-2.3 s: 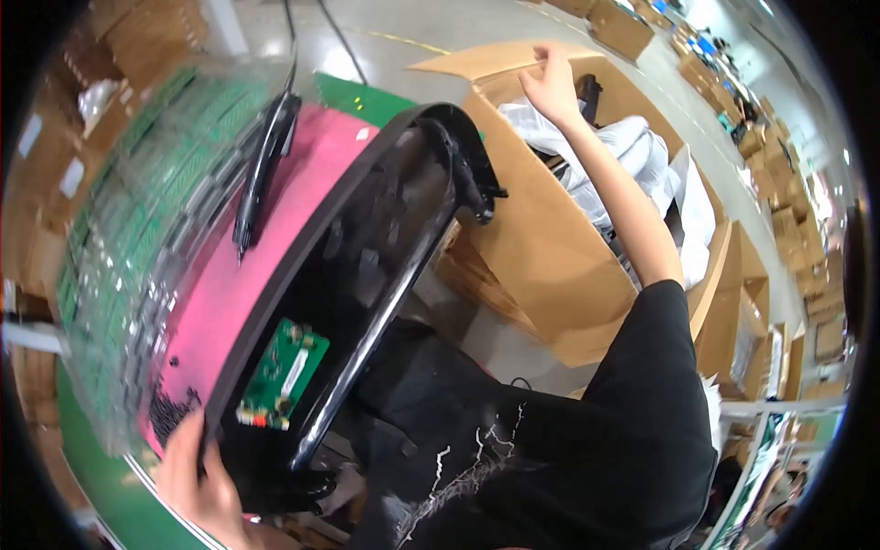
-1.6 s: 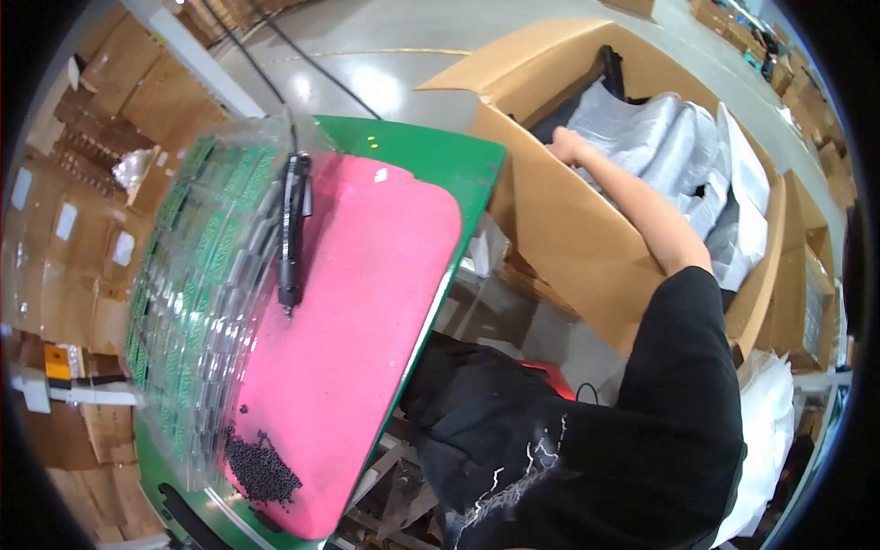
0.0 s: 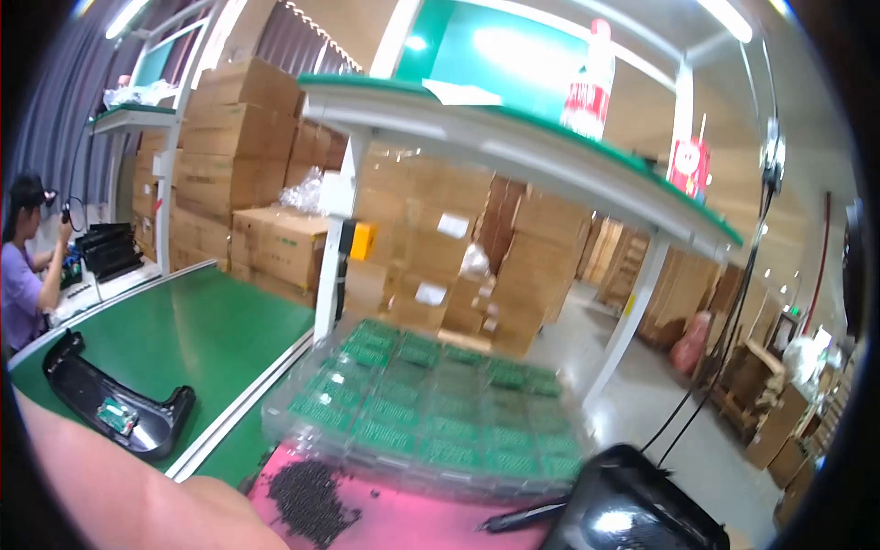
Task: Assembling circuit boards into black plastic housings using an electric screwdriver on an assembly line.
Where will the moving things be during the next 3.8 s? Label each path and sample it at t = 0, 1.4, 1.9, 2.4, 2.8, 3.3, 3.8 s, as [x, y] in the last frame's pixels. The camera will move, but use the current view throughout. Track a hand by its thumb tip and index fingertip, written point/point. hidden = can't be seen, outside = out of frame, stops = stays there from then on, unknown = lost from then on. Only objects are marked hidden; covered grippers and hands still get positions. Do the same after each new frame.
green circuit board: hidden [545, 364] [510, 386] [470, 528] outside outside outside
left hand: [239, 450]/[147, 451] [405, 513]/[414, 506] [406, 499]/[420, 469] [414, 528]/[431, 493] outside/[423, 535] outside/[416, 527] outside/[413, 525]

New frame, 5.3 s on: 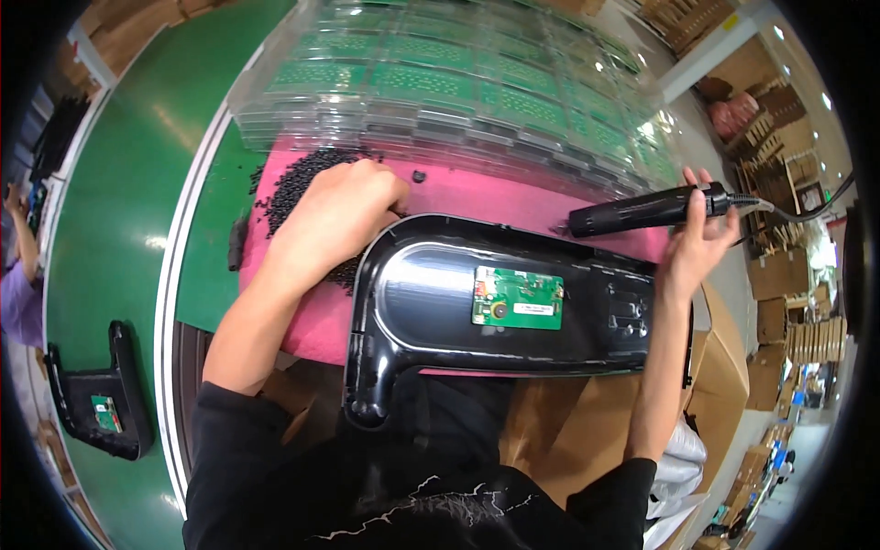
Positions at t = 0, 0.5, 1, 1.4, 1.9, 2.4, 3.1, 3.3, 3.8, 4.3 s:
black electric screwdriver: [646, 210] [675, 287] [643, 294] [664, 278] [653, 255] [644, 227] [620, 215] [621, 252] [584, 237] [566, 201]
left hand: [385, 220]/[390, 205] [473, 243]/[476, 230] [480, 270]/[492, 258] [482, 272]/[481, 256] [473, 270]/[490, 257] [473, 300]/[469, 287] [461, 293]/[471, 280] [476, 277]/[483, 260] [471, 266]/[474, 243] [463, 250]/[470, 229]
right hand: [694, 193]/[712, 190] [765, 317]/[750, 273] [744, 369]/[740, 311] [739, 319]/[731, 273] [675, 280]/[669, 237] [658, 246]/[644, 218] [649, 227]/[636, 200] [725, 261]/[705, 234] [697, 272]/[679, 218] [650, 215]/[617, 172]

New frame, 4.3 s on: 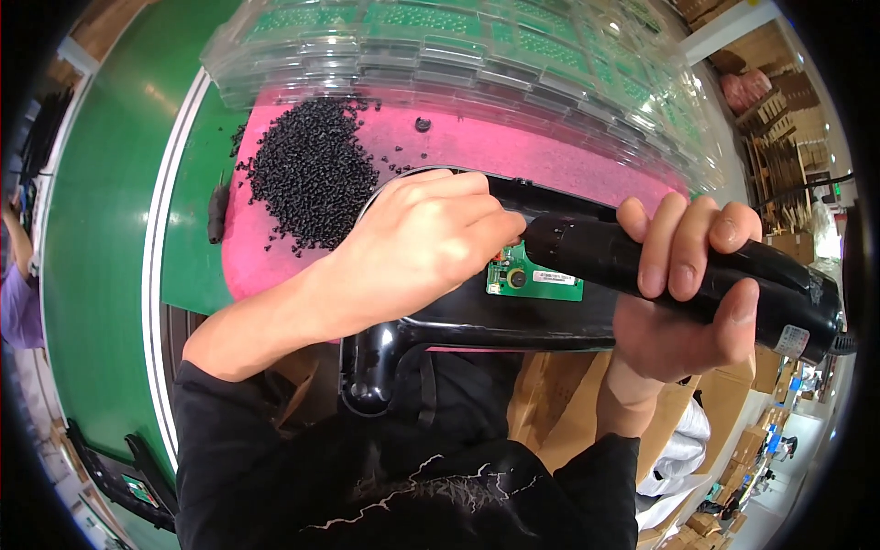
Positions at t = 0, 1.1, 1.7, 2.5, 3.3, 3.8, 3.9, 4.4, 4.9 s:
black electric screwdriver: [681, 272] [653, 238] [633, 246] [664, 227] [676, 332] [649, 324] [641, 320] [679, 348] [696, 357]
left hand: [500, 248]/[511, 226] [474, 249]/[473, 231] [466, 253]/[471, 230] [482, 249]/[474, 231] [479, 282]/[490, 243] [445, 259]/[456, 244] [457, 259]/[464, 245] [494, 287]/[496, 262] [502, 298]/[514, 265]
right hand: [751, 303]/[722, 227] [663, 254]/[649, 180] [669, 277]/[662, 196] [635, 217]/[618, 181] [721, 385]/[696, 291] [643, 365]/[633, 284] [636, 359]/[623, 277] [755, 429]/[750, 342] [770, 436]/[770, 360]

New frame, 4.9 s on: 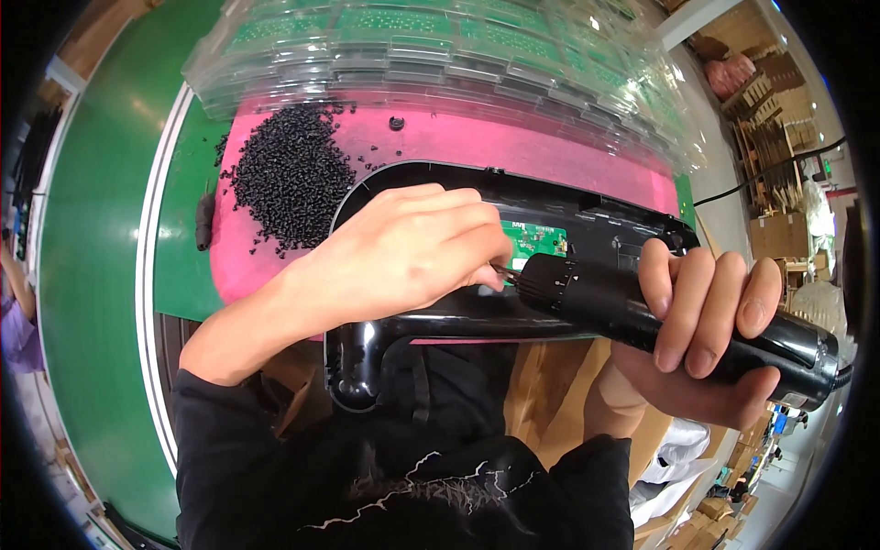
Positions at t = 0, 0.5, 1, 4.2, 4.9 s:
black plastic housing: hidden hidden hidden [676, 445] [701, 374]
black electric screwdriver: [674, 319] [690, 287] [686, 284] [605, 144] [605, 144]
left hand: [482, 284]/[489, 250] [426, 203]/[453, 175] [458, 244]/[474, 237] [162, 134]/[162, 120] [239, 244]/[205, 209]
right hand: [768, 396]/[757, 316] [722, 295]/[706, 245] [696, 307]/[674, 252] [686, 444]/[688, 444] [689, 368]/[692, 377]

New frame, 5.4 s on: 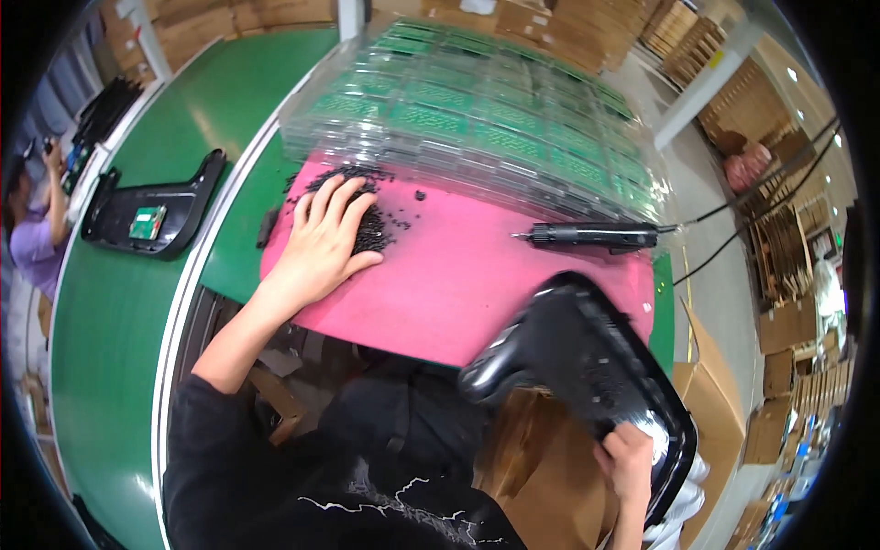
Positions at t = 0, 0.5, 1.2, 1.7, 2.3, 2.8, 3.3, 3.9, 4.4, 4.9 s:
black plastic housing: [598, 378] [515, 333] [508, 328] [476, 316] stops
green circuit board: hidden hidden [418, 39] [466, 175] [480, 309] [475, 300] [476, 301] [476, 295] [464, 287] [464, 287]
black electric screwdriver: [591, 236] [591, 236] [591, 236] [591, 236] [591, 236] [591, 236] [591, 236] [591, 236] [591, 231] [561, 189]
left hand: [375, 258]/[369, 197] [454, 270]/[462, 248] [446, 252]/[453, 233] [428, 203]/[447, 131] [441, 325]/[477, 263] [428, 308]/[461, 264] [430, 309]/[466, 262] [436, 295]/[460, 252] [389, 216]/[401, 199] [386, 202]/[393, 190]
right hand: [599, 450]/[615, 454] [524, 292]/[542, 285] [423, 64]/[429, 38] [516, 162]/[509, 149] [503, 360]/[543, 305] [505, 334]/[525, 293] [508, 334]/[525, 293] [512, 343]/[529, 277] [631, 217]/[645, 210] [557, 178]/[568, 173]

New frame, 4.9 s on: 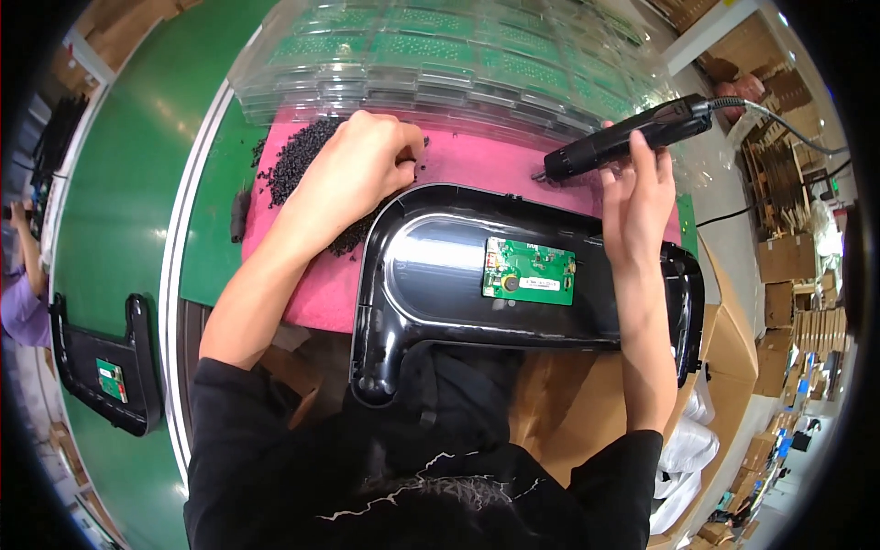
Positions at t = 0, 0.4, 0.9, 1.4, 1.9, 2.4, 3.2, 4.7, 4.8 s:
black electric screwdriver: [628, 139] [646, 248] [653, 301] [651, 293] [695, 218] [681, 199] [656, 268] [565, 200] [554, 188]
left hand: [404, 167]/[411, 149] [502, 231]/[512, 215] [495, 264]/[505, 248] [503, 275]/[515, 258] [494, 258]/[487, 247] [490, 285]/[499, 263] [498, 279]/[503, 261] [486, 236]/[478, 223] [483, 236]/[478, 221]
right hand: [637, 133]/[642, 122] [786, 276]/[733, 208] [774, 407]/[764, 323] [761, 420]/[745, 323] [782, 244]/[711, 194] [763, 211]/[689, 174] [789, 358]/[754, 276] [731, 258]/[626, 187] [699, 211]/[597, 171]

